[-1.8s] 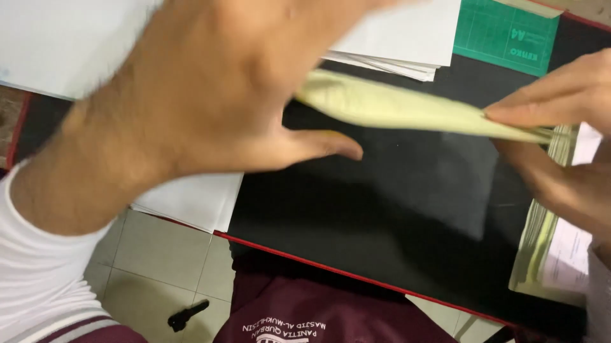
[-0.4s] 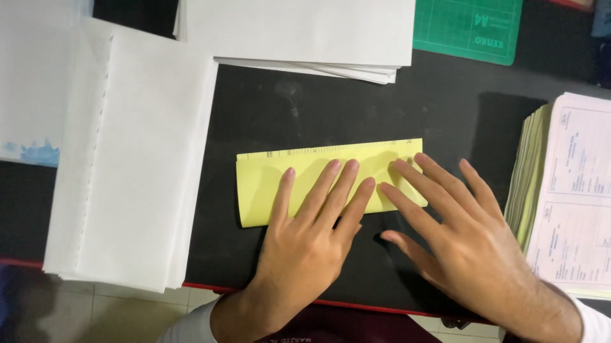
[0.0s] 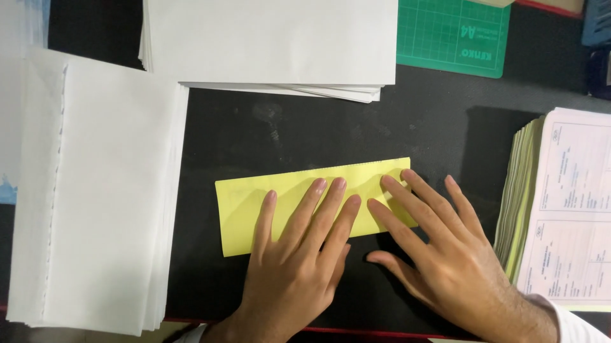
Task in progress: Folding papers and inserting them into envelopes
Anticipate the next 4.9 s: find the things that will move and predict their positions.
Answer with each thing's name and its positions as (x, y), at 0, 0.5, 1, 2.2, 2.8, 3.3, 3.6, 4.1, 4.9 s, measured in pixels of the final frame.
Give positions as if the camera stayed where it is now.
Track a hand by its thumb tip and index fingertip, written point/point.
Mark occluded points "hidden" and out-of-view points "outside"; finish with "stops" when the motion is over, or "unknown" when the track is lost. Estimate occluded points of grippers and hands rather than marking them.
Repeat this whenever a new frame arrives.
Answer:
folded yellow paper: (316, 205) (317, 204) (317, 204) (308, 213) (305, 229) (292, 245) (288, 249) (316, 242) (314, 225)
left hand: (344, 236)/(358, 196) (346, 234)/(357, 194) (346, 236)/(358, 194) (287, 233)/(280, 195) (255, 245)/(275, 205) (254, 248)/(285, 210) (251, 254)/(286, 214) (234, 252)/(285, 213) (232, 249)/(276, 217)
right hand: (371, 253)/(371, 202) (369, 253)/(370, 200) (368, 251)/(371, 197) (373, 245)/(375, 209) (334, 250)/(388, 215) (267, 250)/(358, 236) (264, 259)/(354, 216) (345, 244)/(401, 205) (415, 236)/(412, 175)

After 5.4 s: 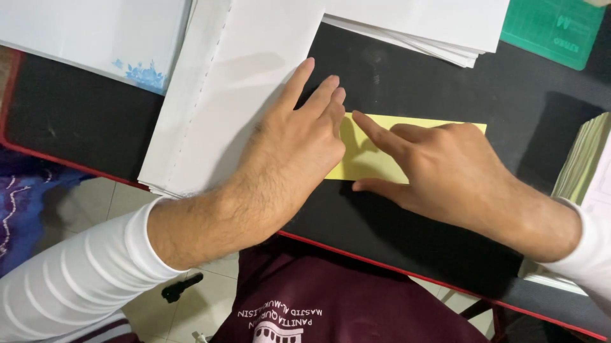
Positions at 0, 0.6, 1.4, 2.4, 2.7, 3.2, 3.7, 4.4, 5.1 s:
folded yellow paper: (391, 152) (397, 143) (414, 141) (419, 141) (419, 141) (419, 141) (419, 141) (436, 171) (484, 103)
white envelope: (411, 19) (411, 19) (411, 19) (469, 11) (480, 71) (499, 116) (464, 98) (410, 107) (406, 144)
left hand: (300, 167)/(339, 122) (300, 163)/(308, 133) (319, 170)/(334, 105) (368, 148)/(384, 51) (409, 114)/outside (486, 107)/(499, 61) (474, 50)/(488, 54) (384, 60)/(412, 81) (415, 115)/(445, 122)
right hand: (361, 187)/(359, 113) (364, 175)/(360, 115) (483, 183)/(495, 122) (535, 64)/(535, 86) (552, 114)/(547, 120) (564, 164)/(552, 130) (466, 173)/(481, 117) (453, 153)/(458, 119) (505, 131)/(483, 123)

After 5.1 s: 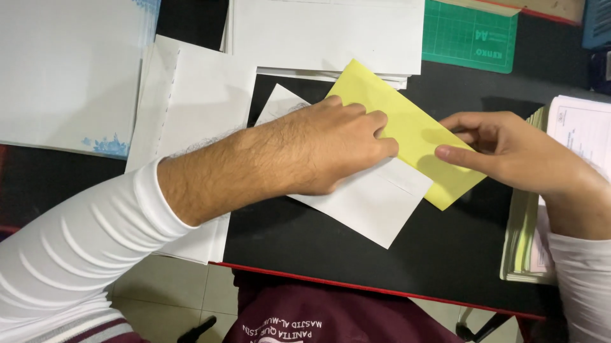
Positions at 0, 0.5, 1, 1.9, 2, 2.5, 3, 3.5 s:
folded yellow paper: (409, 133) (422, 139) (421, 135) (423, 132) (424, 132) (427, 136) (425, 135) (422, 142)
white envelope: (346, 181) (379, 181) (384, 188) (389, 190) (392, 189) (391, 196) stops
left hand: (348, 154)/(377, 155) (371, 154)/(382, 152) (388, 142)/(392, 150) (376, 158)/(406, 147) (381, 155)/(405, 145) (367, 183)/(407, 147) (357, 161)/(401, 152) (371, 190)/(406, 157)
right hand: (437, 154)/(420, 147) (432, 173)/(413, 165) (434, 173)/(419, 163) (442, 161)/(432, 160) (443, 160)/(433, 160) (443, 159)/(422, 146) (444, 162)/(424, 151) (443, 167)/(424, 150)

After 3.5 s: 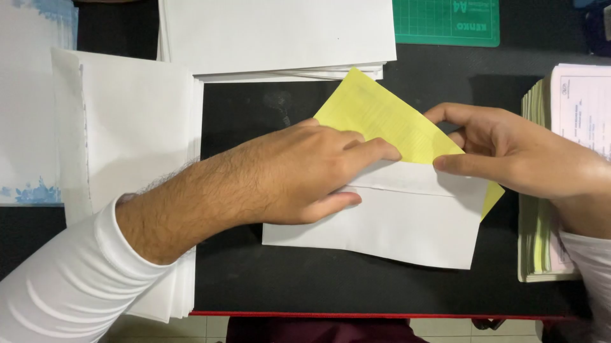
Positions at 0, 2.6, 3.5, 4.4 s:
folded yellow paper: (406, 138) hidden (405, 151) (424, 224)
white envelope: (374, 210) (353, 193) (369, 214) (374, 215)
left hand: (353, 203)/(388, 159) (354, 181)/(364, 188) (358, 165)/(365, 181) (406, 173)/(395, 185)

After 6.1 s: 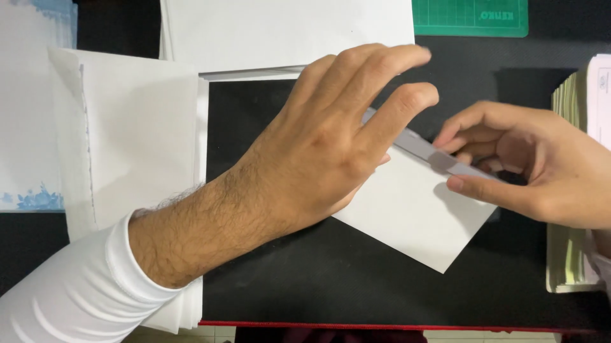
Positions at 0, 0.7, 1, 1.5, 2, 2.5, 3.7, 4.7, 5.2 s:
white envelope: (391, 181) (428, 166) (281, 239) outside (14, 239) outside outside stops
left hand: (373, 118)/(419, 101) (342, 154)/(391, 146) (166, 281)/(198, 243) outside/(40, 288) (119, 325)/(45, 273) (119, 340)/(45, 272) (194, 272)/(126, 210) (191, 287)/(151, 237) (221, 293)/(142, 250)
right hand: (452, 186)/(434, 147) (534, 91)/(542, 42) (424, 34)/outside (79, 76)/(20, 17) (236, 157)/(83, 53) (209, 144)/(54, 61) (95, 205)/outside (148, 241)/(80, 175) (120, 205)/(86, 110)

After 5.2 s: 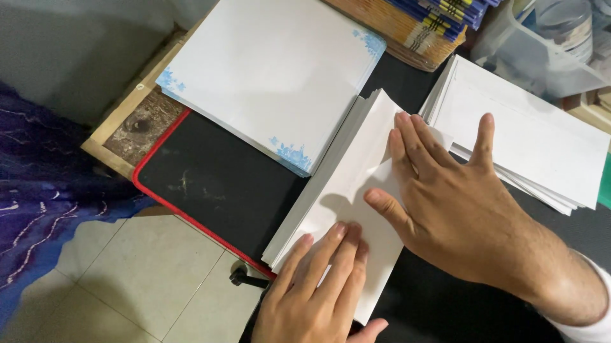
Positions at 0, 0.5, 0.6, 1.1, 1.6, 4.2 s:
left hand: (392, 315)/(363, 246) (400, 316)/(361, 244) (402, 318)/(360, 246) (399, 321)/(360, 248) (401, 337)/(363, 250) outside
right hand: (367, 203)/(389, 131) (357, 247)/(382, 160) (365, 215)/(390, 138) (353, 250)/(381, 165) (360, 276)/(390, 184) outside

